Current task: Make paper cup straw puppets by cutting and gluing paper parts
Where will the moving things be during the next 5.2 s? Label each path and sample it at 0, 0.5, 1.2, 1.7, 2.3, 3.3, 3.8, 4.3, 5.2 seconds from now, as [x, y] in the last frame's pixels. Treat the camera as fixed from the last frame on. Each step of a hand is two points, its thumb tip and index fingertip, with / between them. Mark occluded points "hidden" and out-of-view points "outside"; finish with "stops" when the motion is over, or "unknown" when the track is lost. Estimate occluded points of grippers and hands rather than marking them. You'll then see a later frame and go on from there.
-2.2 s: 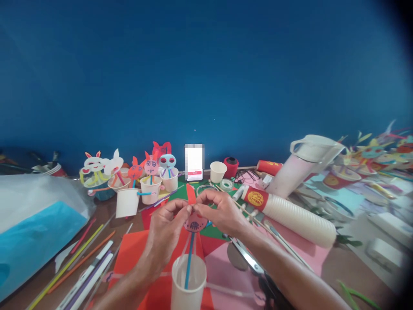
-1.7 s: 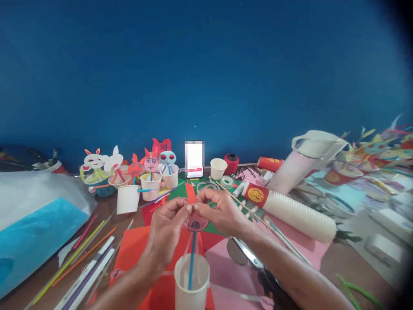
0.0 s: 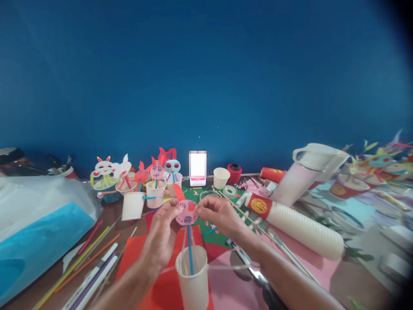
paper cup straw puppet with pink face and one red ear: [191, 253] [190, 256] [162, 252] [147, 241] [152, 223] stops
left hand: [184, 205]/[186, 202] [191, 205]/[192, 206] [159, 202]/[160, 196] [144, 196]/[143, 192] [153, 186]/[150, 184] [184, 264]/[197, 254] [203, 274]/[195, 297] [197, 260]/[188, 282] [155, 244]/[149, 223]
right hand: [198, 209]/[198, 213] [199, 209]/[200, 214] [219, 194]/[220, 203] [214, 199]/[217, 207] [213, 200]/[215, 207] [214, 195]/[214, 200] [240, 235]/[242, 246] [211, 285]/[219, 282] outside/[199, 275]

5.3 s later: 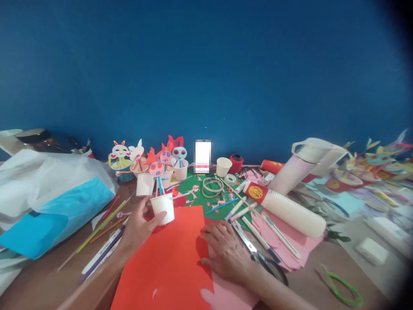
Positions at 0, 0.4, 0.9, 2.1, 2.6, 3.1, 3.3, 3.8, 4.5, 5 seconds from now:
paper cup straw puppet with pink face and one red ear: [162, 198] [160, 176] [192, 174] [199, 171] [199, 171] [198, 171] [194, 175] [154, 187] [150, 193] [150, 193]
left hand: [164, 213]/[156, 197] [164, 196]/[150, 174] [193, 191]/[185, 174] unknown
right hand: [201, 264]/[200, 240] [198, 285]/[192, 256] [206, 277]/[197, 249] [203, 275]/[197, 248] [209, 226]/[208, 209] [204, 175]/[203, 177] [201, 179]/[199, 181] [156, 188]/[157, 188] [169, 194]/[164, 188] [196, 233]/[194, 237]

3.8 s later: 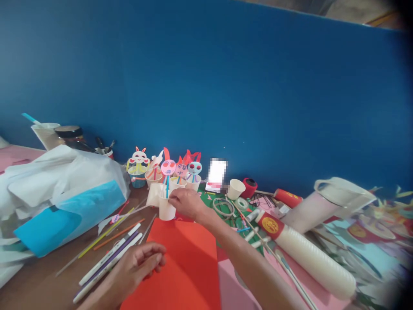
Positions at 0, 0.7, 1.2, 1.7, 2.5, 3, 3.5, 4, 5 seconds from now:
large red paper sheet: [179, 271] [179, 271] [179, 271] [179, 271] [178, 288] [171, 287] [185, 278] stops
left hand: [163, 252]/[165, 254] [155, 239]/[157, 234] [139, 260]/[141, 257] [129, 265]/[131, 255] [160, 218]/[161, 210] [160, 214]/[162, 210] [161, 215]/[164, 211] [158, 212]/[163, 208] [165, 208]/[170, 200]
right hand: [171, 200]/[171, 201] [184, 210]/[180, 202] [207, 260]/[203, 264] [217, 273]/[213, 269] [199, 236]/[203, 226] [198, 239]/[203, 226] [199, 213]/[197, 211] [187, 210]/[189, 208] [221, 242]/[221, 243]

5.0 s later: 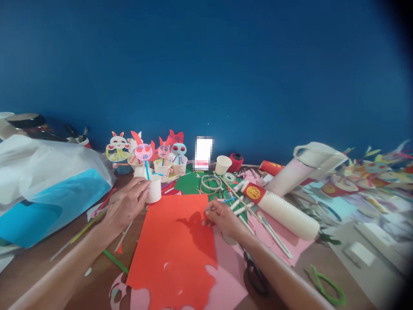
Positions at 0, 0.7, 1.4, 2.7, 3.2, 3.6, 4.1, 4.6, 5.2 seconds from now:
black-handled scissors: [251, 265] [251, 265] [251, 265] [251, 265] [251, 265] [251, 265] [252, 259] [235, 236] [241, 208]
small red paper cutout: [205, 214] [196, 219] [191, 214] [191, 223] [182, 207] [180, 205] [180, 207] [181, 214] [181, 212]
left hand: [148, 190]/[153, 182] [184, 208]/[190, 211] [189, 213]/[185, 217] [189, 229]/[187, 232] [186, 211]/[181, 214] [182, 207]/[178, 210] [179, 204]/[179, 208] [182, 213]/[180, 213] [181, 210]/[179, 212]
right hand: [206, 212]/[206, 213] [202, 218]/[198, 211] [196, 210]/[194, 205] [195, 218]/[195, 224] [234, 187]/[230, 188] [243, 203]/[246, 213] [241, 238]/[245, 240] [228, 219]/[228, 229] [244, 201]/[242, 205]

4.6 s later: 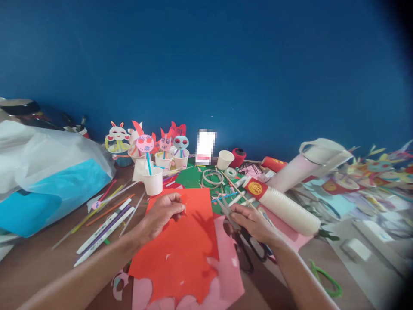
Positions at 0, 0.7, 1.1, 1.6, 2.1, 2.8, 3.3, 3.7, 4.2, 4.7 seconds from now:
black-handled scissors: [240, 231] [247, 203] [206, 239] [198, 233] [175, 232] [197, 212] [194, 218] stops
small red paper cutout: [184, 208] [184, 206] [182, 203] [185, 210] [182, 201] [179, 196] [181, 198] stops
left hand: [184, 207]/[183, 207] [184, 204]/[182, 206] [183, 201]/[181, 204] [190, 205]/[188, 210] [185, 199]/[180, 205] [178, 193]/[176, 197] [181, 196]/[179, 198] [181, 197]/[180, 200] stops
right hand: [231, 214]/[231, 223] [249, 196]/[246, 200] [208, 229]/[206, 229] [193, 212]/[194, 224] [187, 238]/[173, 226] [194, 222]/[189, 209] [192, 228]/[187, 214] stops

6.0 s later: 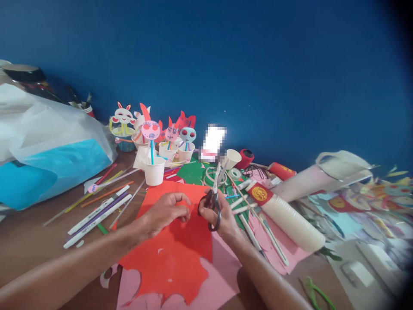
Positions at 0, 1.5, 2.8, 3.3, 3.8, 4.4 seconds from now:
black-handled scissors: [214, 194] [208, 198] [195, 217] stops
small red paper cutout: [190, 209] [189, 197] [184, 196] stops
left hand: [189, 211]/[191, 209] [188, 195]/[184, 201] [183, 193]/[180, 199] stops
right hand: [201, 209]/[206, 195] [198, 212]/[199, 197] [190, 230]/[186, 214] [191, 230]/[186, 214] [190, 230]/[186, 216] [190, 229]/[188, 218]

